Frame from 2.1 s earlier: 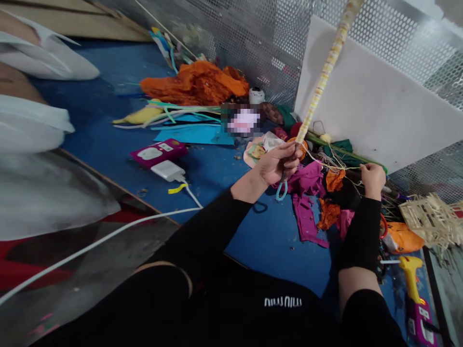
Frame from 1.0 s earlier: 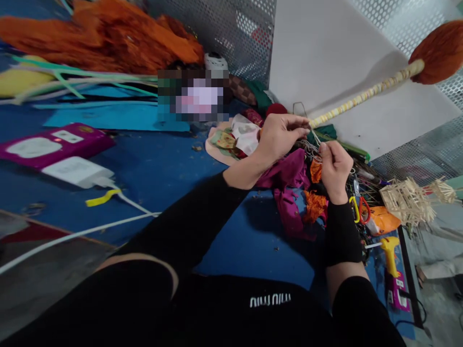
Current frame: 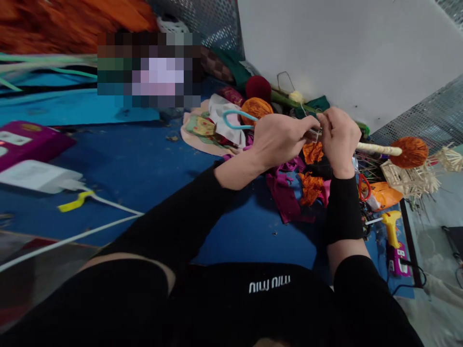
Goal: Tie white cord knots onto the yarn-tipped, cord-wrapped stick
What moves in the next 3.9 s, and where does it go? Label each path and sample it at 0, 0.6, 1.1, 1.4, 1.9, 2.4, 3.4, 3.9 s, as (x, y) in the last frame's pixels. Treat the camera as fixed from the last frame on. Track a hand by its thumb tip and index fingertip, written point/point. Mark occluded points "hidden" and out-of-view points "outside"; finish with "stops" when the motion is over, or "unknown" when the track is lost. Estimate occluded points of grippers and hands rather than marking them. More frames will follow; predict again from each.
cord-wrapped stick with orange yarn tip: (363, 147) (324, 109) (311, 126) (356, 82) (347, 77) (349, 86) (335, 75) (360, 131)
thin white cord: (317, 135) (340, 118) (340, 123) (325, 132) (305, 124) (310, 129) (298, 113) (312, 127)
left hand: (305, 137)/(314, 130) (279, 107)/(287, 100) (254, 111)/(264, 105) (294, 113)/(299, 104) (297, 116)/(302, 108) (299, 121)/(306, 114) (290, 109)/(294, 107) (302, 129)/(307, 128)
right hand: (316, 109)/(323, 128) (367, 133)/(373, 139) (393, 129)/(389, 138) (402, 124)/(404, 116) (311, 136)/(307, 103) unknown

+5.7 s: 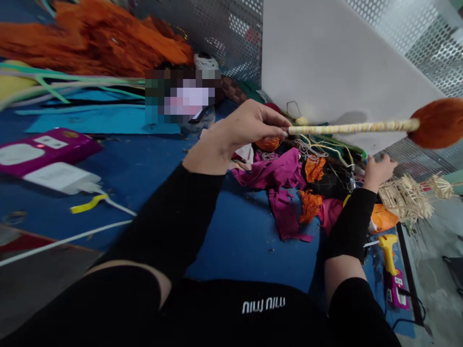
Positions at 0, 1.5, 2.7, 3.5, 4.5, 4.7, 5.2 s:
cord-wrapped stick with orange yarn tip: (336, 129) (354, 164) (328, 128) (310, 129) (328, 68) outside (317, 40)
thin white cord: (329, 147) (312, 142) (317, 148) (342, 139) (314, 134) (299, 117) (278, 154)
left hand: (285, 136)/(289, 128) (302, 150)/(307, 149) (286, 131)/(292, 125) (266, 123)/(270, 119) (263, 101)/(260, 95) (241, 65)/(235, 65) (268, 90)/(269, 82)
right hand: (372, 149)/(372, 150) (317, 136)/(316, 143) (399, 139)/(418, 129) (392, 147)/(391, 156) (342, 158)/(344, 159) (340, 164)/(340, 159) (377, 177)/(374, 181)

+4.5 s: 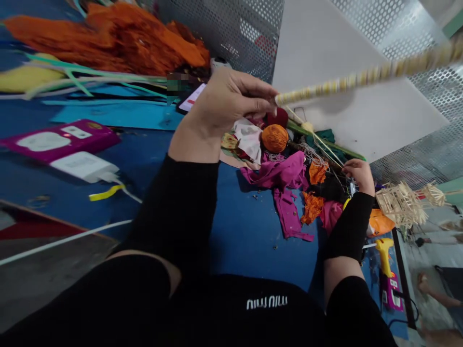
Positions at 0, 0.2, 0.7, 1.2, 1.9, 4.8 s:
cord-wrapped stick with orange yarn tip: (340, 85) (293, 19) (330, 61) (332, 84) (340, 113) (301, 134)
thin white cord: (318, 140) (305, 123) (287, 157) (298, 118) (303, 130) (335, 138)
left hand: (281, 109)/(278, 103) (271, 80)/(263, 79) (283, 99)/(285, 92) (289, 113)/(294, 107) (296, 127)/(301, 125) (254, 121)/(263, 117)
right hand: (343, 164)/(345, 165) (341, 169)/(342, 164) (376, 182)/(374, 186) (300, 123)/(297, 137) (315, 127)/(305, 148) (377, 147)/(375, 155)

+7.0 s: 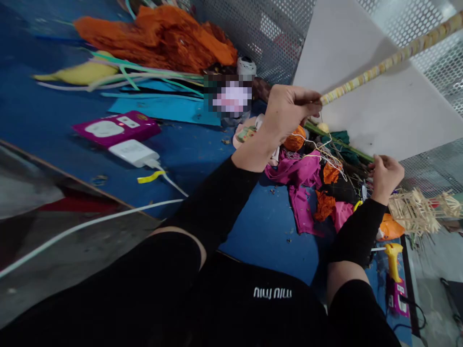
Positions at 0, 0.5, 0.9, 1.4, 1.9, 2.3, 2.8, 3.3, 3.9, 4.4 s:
cord-wrapped stick with orange yarn tip: (369, 74) (391, 122) (376, 119) (378, 161) (381, 173) (361, 141) (369, 146) (379, 152) (380, 130) (373, 119)
thin white cord: (333, 149) (324, 154) (336, 145) (338, 161) (339, 148) (357, 144) (374, 155) (359, 159) (334, 166) (332, 144)
left hand: (318, 107)/(324, 100) (337, 142)/(342, 138) (328, 137)/(332, 135) (329, 153)/(332, 152) (333, 157)/(340, 157) (326, 135)/(331, 135) unknown
right hand: (375, 157)/(377, 155) (327, 146)/(321, 147) (336, 151)/(333, 168) (348, 145)/(342, 151) (345, 144)/(343, 155) (368, 153)/(370, 153) (425, 173)/(416, 180) unknown

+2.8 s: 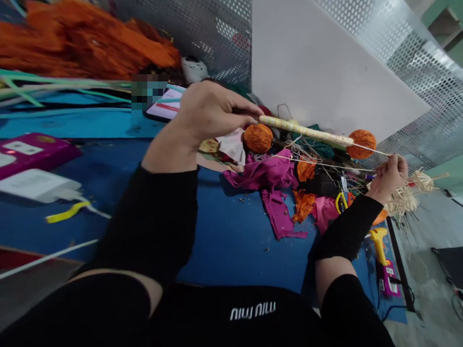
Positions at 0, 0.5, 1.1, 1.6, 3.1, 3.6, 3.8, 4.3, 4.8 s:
cord-wrapped stick with orange yarn tip: (334, 135) (343, 139) (341, 115) (333, 105) (352, 161) (352, 165) (327, 154) (305, 131) (327, 141)
thin white cord: (347, 144) (331, 150) (303, 161) (295, 139) (308, 164) (307, 164) (320, 144) (346, 142) (333, 150)

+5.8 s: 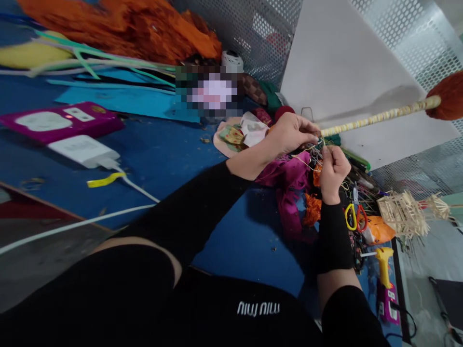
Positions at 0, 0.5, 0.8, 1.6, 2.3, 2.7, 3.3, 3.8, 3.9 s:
cord-wrapped stick with orange yarn tip: (362, 122) (358, 144) (364, 159) (367, 184) (342, 165) (334, 131) (356, 149) (370, 128) (371, 125)
thin white cord: (322, 145) (318, 161) (322, 162) (323, 171) (334, 154) (365, 155) (346, 168) (323, 157) (323, 147)
left hand: (314, 141)/(320, 136) (316, 148)/(320, 146) (318, 152)/(322, 152) (315, 160)/(321, 155) (318, 154)/(321, 150) (294, 121)/(297, 118) (303, 138)/(308, 136) (322, 141)/(323, 139) (322, 140)/(323, 138)
right hand: (325, 147)/(321, 158) (328, 148)/(323, 151) (329, 146)/(326, 148) (329, 150)/(328, 156) (343, 155)/(343, 156) (407, 176)/(403, 184) (385, 171)/(386, 181) (332, 148)/(330, 141) (319, 146)/(316, 147)

